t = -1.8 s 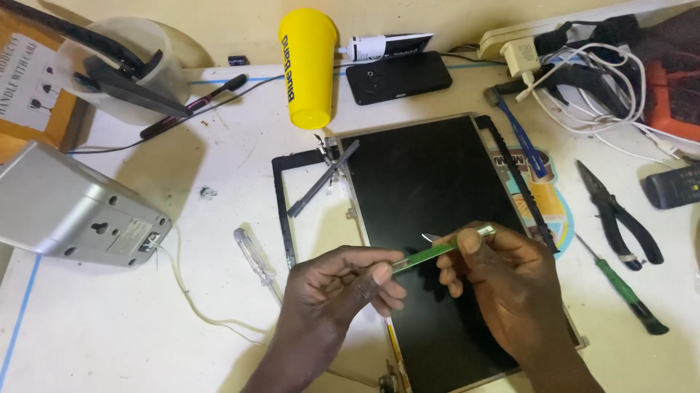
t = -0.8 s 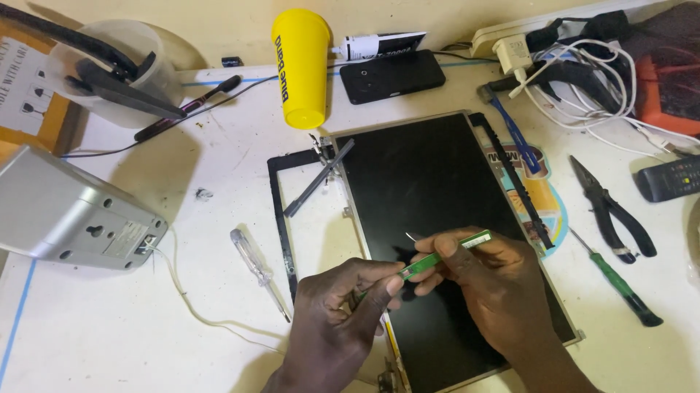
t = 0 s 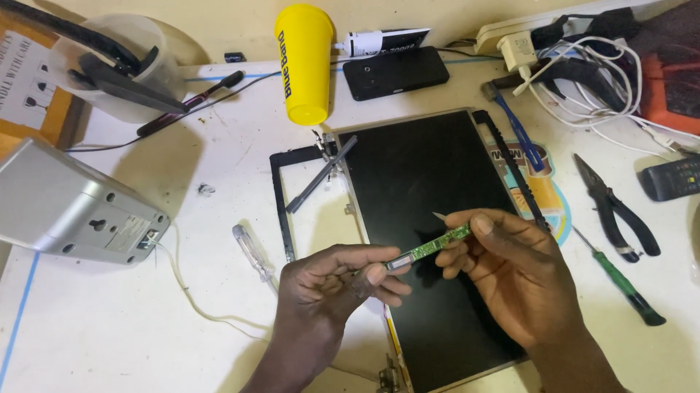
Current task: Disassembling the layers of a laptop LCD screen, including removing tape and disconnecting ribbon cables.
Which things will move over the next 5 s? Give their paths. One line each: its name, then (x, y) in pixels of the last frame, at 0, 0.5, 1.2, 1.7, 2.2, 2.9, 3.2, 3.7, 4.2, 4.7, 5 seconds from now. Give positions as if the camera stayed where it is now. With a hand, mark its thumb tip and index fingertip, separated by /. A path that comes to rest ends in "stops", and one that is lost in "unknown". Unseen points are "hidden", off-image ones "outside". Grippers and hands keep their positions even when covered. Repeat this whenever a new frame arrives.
narrow green circuit board: (416, 253) (426, 243) (429, 242) (433, 241) (435, 239) (427, 251) (327, 204) (292, 213) stops
small metal blade tool: (441, 216) (455, 207) (460, 204) (459, 207) (462, 204) (451, 206) (460, 197) (463, 201) (457, 203) hidden hidden
left hand: (386, 273)/(397, 254) (361, 261)/(391, 240) (375, 268)/(397, 246) (375, 268)/(394, 244) (373, 263)/(393, 242) (398, 277)/(396, 259) (302, 224)/(305, 205) (272, 220)/(277, 200) (363, 297)/(374, 296) (360, 254)/(348, 222) (390, 267)/(363, 223)
right hand: (478, 226)/(449, 221) (491, 215)/(463, 210) (496, 220)/(469, 210) (502, 218)/(469, 212) (506, 218)/(468, 211) (494, 223)/(456, 216) (483, 215)/(462, 202) (472, 226)/(456, 218) (470, 226)/(455, 209) (535, 265)/(539, 249) (529, 304)/(552, 251)

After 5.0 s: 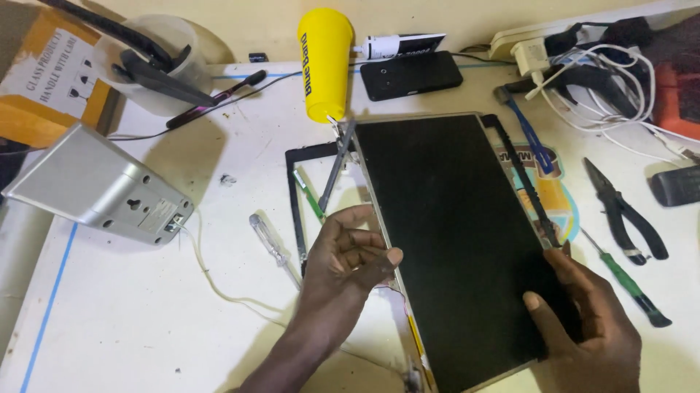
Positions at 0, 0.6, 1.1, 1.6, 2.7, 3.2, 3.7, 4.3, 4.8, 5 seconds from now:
laptop LCD panel: (459, 240) (509, 191) (430, 135) (440, 116) (414, 118) (432, 114) (422, 112) (420, 114) (434, 113) (438, 110)
grey ribbon cable: hidden hidden hidden hidden (344, 100) (344, 100) (344, 100) (344, 100) (328, 88) (336, 85)
small metal blade tool: hidden hidden hidden (689, 88) outside outside outside (380, 55) (357, 36) (348, 29)
left hand: (399, 253)/(374, 214) (670, 188)/(631, 154) (570, 49)/(550, 43) (527, 25)/(539, 14) outside outside/(229, 3) outside outside outside (288, 21)/outside
right hand: (531, 296)/(556, 247) (618, 196)/(586, 186) (562, 143)/(549, 131) outside (630, 10)/outside unknown

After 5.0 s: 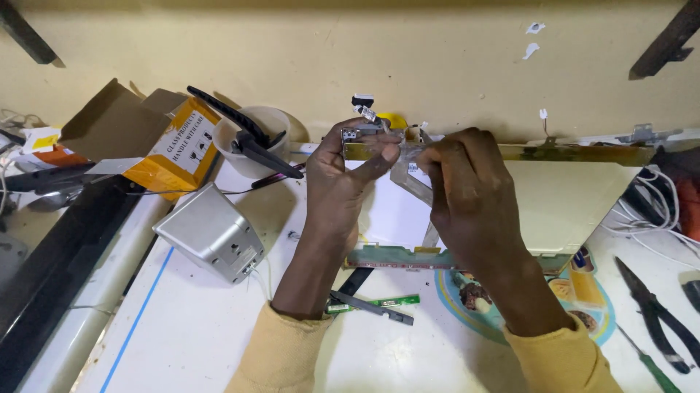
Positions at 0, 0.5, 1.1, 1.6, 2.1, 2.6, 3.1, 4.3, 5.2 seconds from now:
laptop LCD panel: (487, 210) (489, 210) (485, 210) (483, 211) (485, 207) (483, 205) (487, 205) (507, 214) (517, 210)
grey ribbon cable: (416, 188) (413, 188) (407, 182) (443, 197) (434, 198) (438, 199) (441, 200) (450, 207) (542, 215)
small metal blade tool: (435, 159) (421, 146) (419, 156) (459, 216) (493, 268) (524, 315) stops
left hand: (394, 149)/(372, 124) (391, 148)/(383, 127) (384, 136)/(385, 128) (388, 136)/(391, 126) (386, 136)/(387, 126) (386, 141)/(385, 129) (391, 144)/(387, 125) (400, 155)/(405, 134) (409, 148)/(408, 134)
right hand: (436, 155)/(429, 165) (424, 164)/(423, 169) (405, 176)/(421, 175) (452, 187)/(466, 163) (464, 274)/(467, 263) (438, 261)/(457, 250) (444, 265)/(443, 262) (449, 249)/(437, 256) (477, 273)/(464, 268)

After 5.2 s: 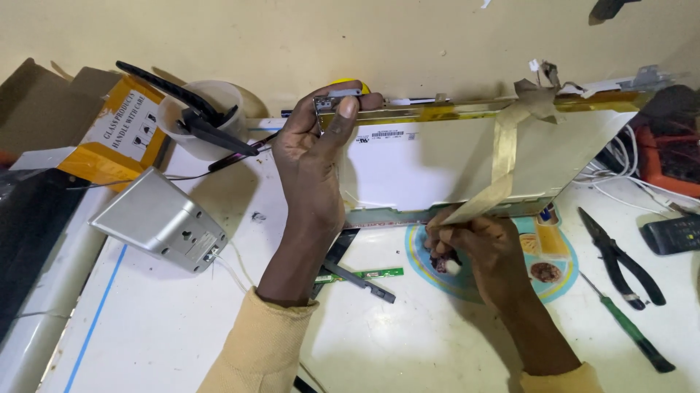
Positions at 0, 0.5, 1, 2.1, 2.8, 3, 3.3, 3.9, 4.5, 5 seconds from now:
laptop LCD panel: (472, 164) (460, 164) (457, 164) (470, 148) (463, 150) (466, 150) (464, 154) (458, 149) (456, 151) (465, 148)
grey ribbon cable: (503, 169) (476, 167) (505, 140) (347, 298) stops
left hand: (351, 103)/(354, 89) (354, 112)/(354, 87) (357, 110)/(362, 90) (353, 100)/(354, 83) (305, 93)/(355, 104) (306, 85)/(355, 87) (333, 103)/(334, 99) (330, 81)/(329, 93) (328, 77)/(326, 94) (324, 77)/(336, 85)
right hand: (444, 236)/(431, 232) (401, 264)/(416, 286) (482, 146)/(469, 151) (661, 44)/(672, 23) (650, 72)/(635, 79) (611, 77)/(594, 81) (610, 88)/(591, 80) (669, 85)/(662, 86) (682, 93)/(659, 74) (667, 71)/(655, 67)

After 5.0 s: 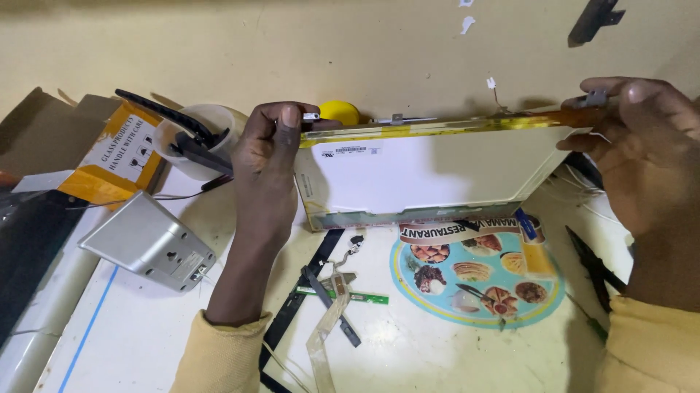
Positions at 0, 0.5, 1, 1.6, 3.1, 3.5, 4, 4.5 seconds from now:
laptop LCD panel: (432, 175) (430, 164) (427, 163) (427, 163) (532, 156) (438, 129) (419, 169) (383, 171)
left hand: (289, 113)/(305, 118) (295, 139)/(312, 140) (266, 121)/(307, 110) (267, 122)/(299, 115) (424, 192)/(410, 211) (326, 104)/(296, 163) (322, 117)/(327, 142) (296, 113)/(276, 150)
right hand: (626, 100)/(615, 95) (566, 132)/(577, 130) (561, 127)/(561, 130) (562, 129)/(567, 122) outside (606, 92)/(581, 110) (544, 127)/(543, 129) (519, 122)/(501, 142)

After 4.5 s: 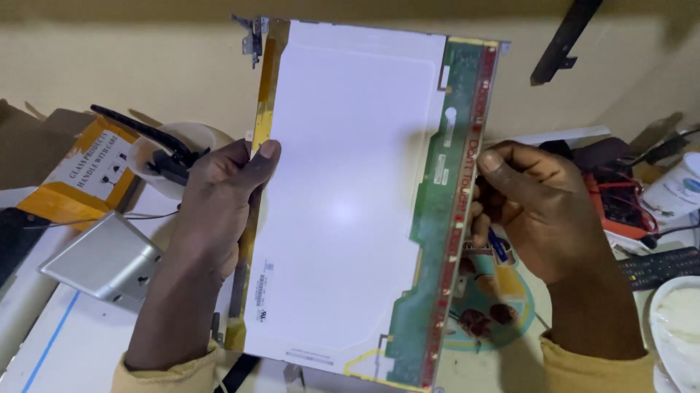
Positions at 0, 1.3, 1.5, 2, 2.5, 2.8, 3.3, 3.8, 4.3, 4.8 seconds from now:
laptop LCD panel: (359, 202) (412, 154) (414, 158) (417, 159) (409, 163) (408, 164) (411, 168) (412, 165) (409, 164) (415, 169)
left hand: (275, 143)/(254, 179) (305, 154)/(313, 146) (311, 158)/(311, 167) (242, 122)/(251, 97) (261, 112)/(246, 63) (242, 108)/(229, 49) (248, 113)/(229, 70) (246, 117)/(228, 62) (195, 108)/(248, 65) (237, 127)/(258, 88)
right hand: (483, 162)/(468, 178) (504, 148)/(496, 149) (502, 159)/(498, 152) (516, 148)/(504, 146) (521, 144)/(506, 154) (521, 141)/(506, 156) (518, 142)/(504, 157) (518, 142)/(506, 156) (516, 146)/(506, 153) (520, 145)/(513, 149)

